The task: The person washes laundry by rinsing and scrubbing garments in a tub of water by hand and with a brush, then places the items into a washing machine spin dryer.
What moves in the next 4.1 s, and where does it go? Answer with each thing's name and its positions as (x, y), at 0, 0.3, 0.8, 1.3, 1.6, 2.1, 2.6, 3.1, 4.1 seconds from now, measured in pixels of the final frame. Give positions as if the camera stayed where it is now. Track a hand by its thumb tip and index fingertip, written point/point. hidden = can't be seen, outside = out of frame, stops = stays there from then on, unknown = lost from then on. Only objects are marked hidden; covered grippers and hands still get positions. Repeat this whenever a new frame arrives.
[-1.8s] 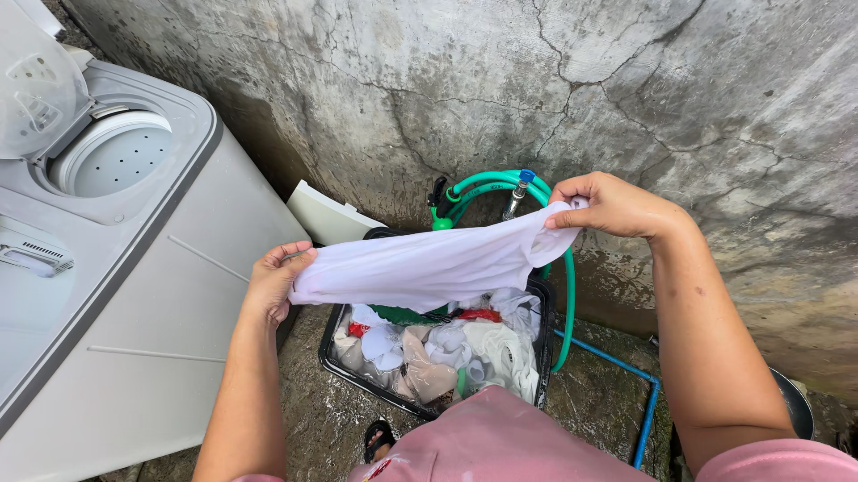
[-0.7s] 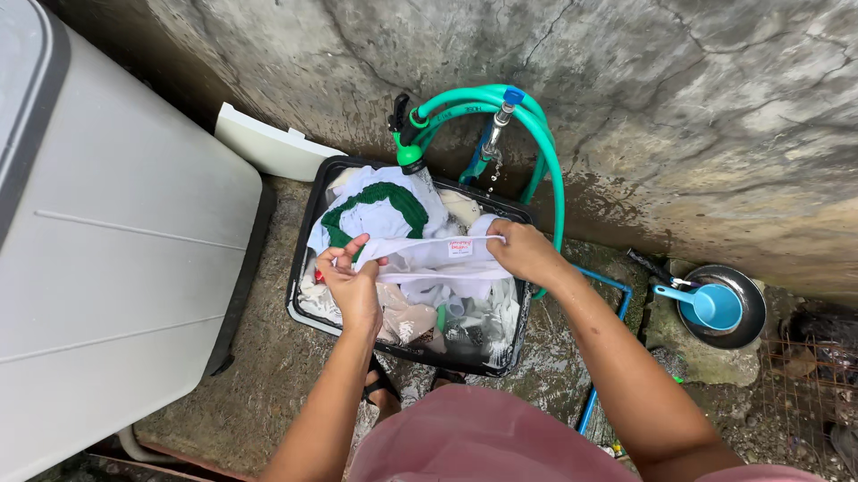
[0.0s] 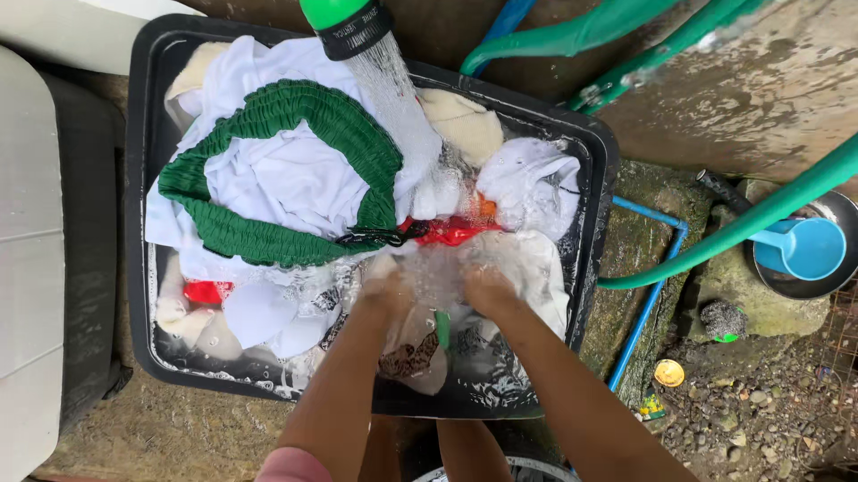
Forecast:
white undershirt: (432, 278) (445, 262) (465, 282) (449, 276) (446, 261) (477, 311) (466, 294) (462, 260) (417, 280)
left hand: (380, 296)/(394, 277) (339, 210)/(337, 195) (489, 304)/(480, 290) (478, 285)/(472, 286) (372, 252)/(368, 242) (549, 371)/(529, 363) (447, 268)/(438, 266) (444, 274)/(429, 242) (439, 329)/(438, 284)
right hand: (468, 284)/(465, 276) (540, 212)/(539, 197) (488, 250)/(487, 255) (480, 256)/(463, 253) (493, 248)/(513, 242) (513, 259)/(473, 237) (480, 264)/(480, 265) (463, 274)/(462, 271) (437, 286)/(432, 270)

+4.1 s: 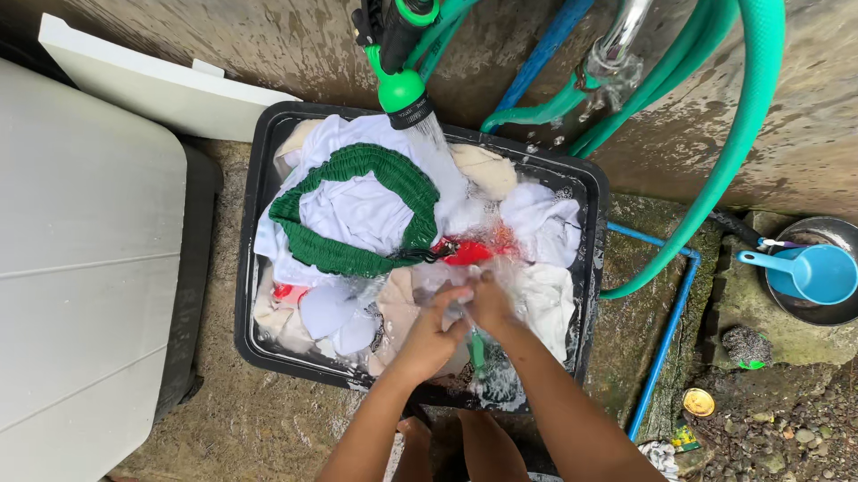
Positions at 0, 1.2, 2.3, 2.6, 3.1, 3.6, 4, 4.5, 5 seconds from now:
white undershirt: (453, 292) (381, 436) hidden hidden hidden outside hidden hidden hidden
left hand: (472, 325)/(471, 291) (283, 337)/(349, 305) unknown
right hand: (467, 301)/(463, 287) (389, 421)/(368, 411) unknown

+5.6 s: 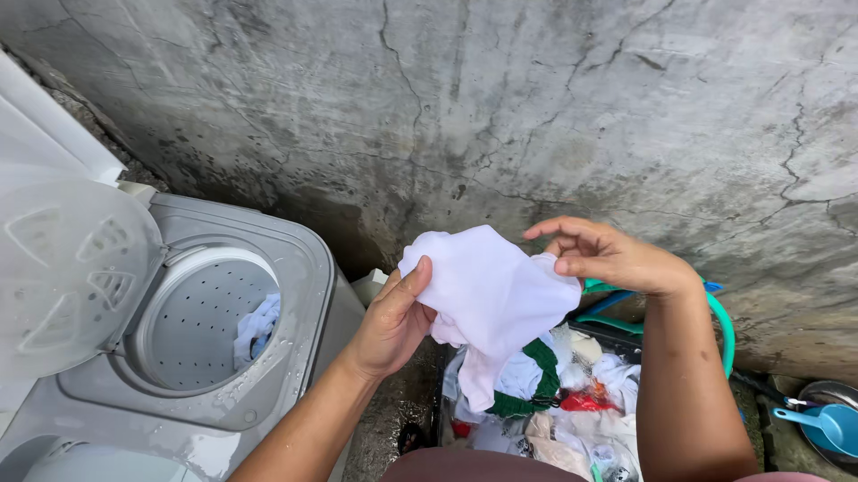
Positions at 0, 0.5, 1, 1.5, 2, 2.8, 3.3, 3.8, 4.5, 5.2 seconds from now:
white undershirt: (485, 295) (591, 350) (537, 396) (543, 390) (541, 393) (535, 398) (559, 384) (569, 377) (567, 375) (566, 365)
green scrub brush: hidden (599, 471) (599, 471) (599, 471) (596, 466) (570, 405) (589, 393) (589, 345) (596, 426) (578, 368)
left hand: (418, 261)/(461, 248) (554, 382)/(559, 342) (509, 389)/(505, 390) (522, 398)/(528, 402) (521, 401)/(517, 405) (524, 404)/(527, 414) (543, 388)/(545, 378) (560, 385)/(549, 392) (549, 372)/(560, 367) (549, 388)/(565, 387)
right hand: (562, 261)/(535, 238) (628, 315)/(612, 317) (566, 414)/(563, 412) (599, 424)/(600, 422) (585, 442)/(595, 439) (579, 400)/(581, 402) (585, 385)/(584, 387) (583, 360)/(583, 357) (588, 407)/(585, 413) (557, 388)/(575, 394)

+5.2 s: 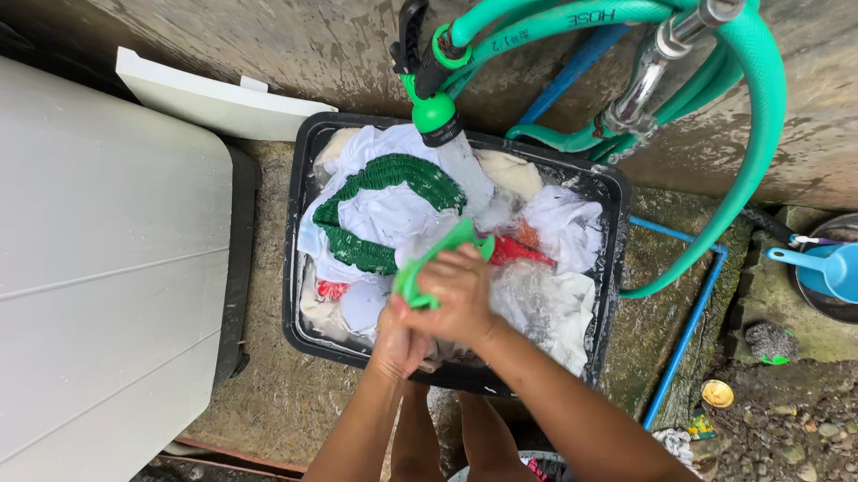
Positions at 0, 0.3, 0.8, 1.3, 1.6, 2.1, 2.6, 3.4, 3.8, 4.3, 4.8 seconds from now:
white undershirt: (426, 254) (418, 257) (425, 275) (401, 249) (413, 250) (422, 249) (427, 276) (455, 310) (430, 289) (436, 299) (485, 368)
green scrub brush: (440, 261) (440, 276) (490, 286) (438, 258) (435, 259) (424, 279) (508, 287) (535, 229) (515, 274) stops
left hand: (389, 298)/(421, 293) (365, 318)/(403, 307) (371, 277)/(419, 262) (369, 270)/(421, 271) (345, 274)/(425, 272) (356, 271)/(430, 267) (303, 278)/(410, 252) (296, 309)/(447, 284) (355, 301)/(344, 302) (430, 359)/(394, 286) (479, 456)/(544, 422)
right hand: (399, 300)/(430, 308) (404, 312)/(422, 315) (487, 263)/(495, 267) (410, 269)/(438, 282) (395, 294)/(426, 302) (412, 280)/(439, 293) (499, 259)/(505, 270) (496, 240)/(526, 229) (488, 284)/(505, 274) (481, 314)/(477, 290) (507, 272)/(464, 275)

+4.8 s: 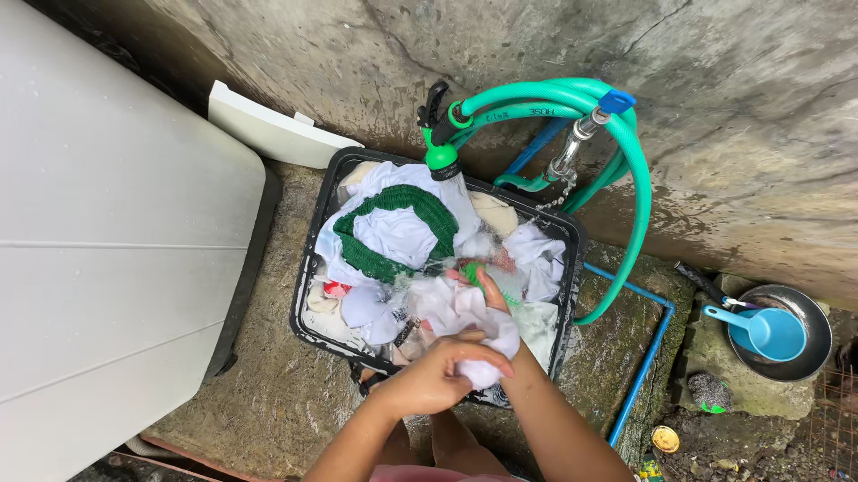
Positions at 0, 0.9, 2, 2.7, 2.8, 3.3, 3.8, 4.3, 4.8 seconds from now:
white undershirt: (463, 328) (352, 340) outside outside outside outside hidden hidden hidden
off-white garment: (536, 328) (536, 328) (536, 328) (536, 328) (536, 328) (536, 328) (536, 328) (536, 328) (483, 337)
beige patterned garment: (413, 345) (413, 345) (413, 345) (413, 345) (413, 345) (413, 345) (413, 345) (433, 323) (422, 317)
left hand: (452, 373)/(493, 351) (377, 252)/(367, 244) outside outside outside outside (378, 274)/(377, 260) (459, 376)/(459, 362) (396, 316)/(393, 307)
right hand: (485, 273)/(457, 275) (289, 319)/(277, 304) outside outside outside outside (405, 271)/(403, 261) (495, 372)/(504, 366) (496, 347)/(502, 342)

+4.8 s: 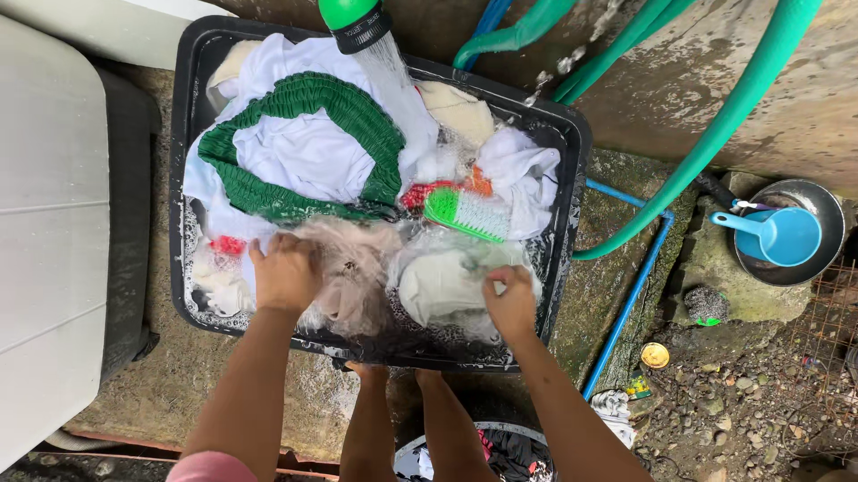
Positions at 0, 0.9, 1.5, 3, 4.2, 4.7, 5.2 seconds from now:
off-white garment: (453, 284) (374, 312) (404, 299) (231, 434) hidden hidden hidden
beige patterned garment: (351, 272) (329, 266) (329, 266) (329, 266) (329, 266) hidden hidden
left hand: (318, 269)/(311, 256) (369, 254)/(344, 246) (462, 339)/(453, 330) (366, 281)/(384, 270) (374, 353)/(397, 310) (292, 361)/(298, 301) (367, 309)/(390, 273)
right hand: (473, 286)/(480, 276) (430, 275)/(423, 276) (457, 257)/(429, 251) (509, 411)/(512, 397) (431, 318)/(449, 292) (481, 290)/(426, 282) (491, 370)/(454, 282)

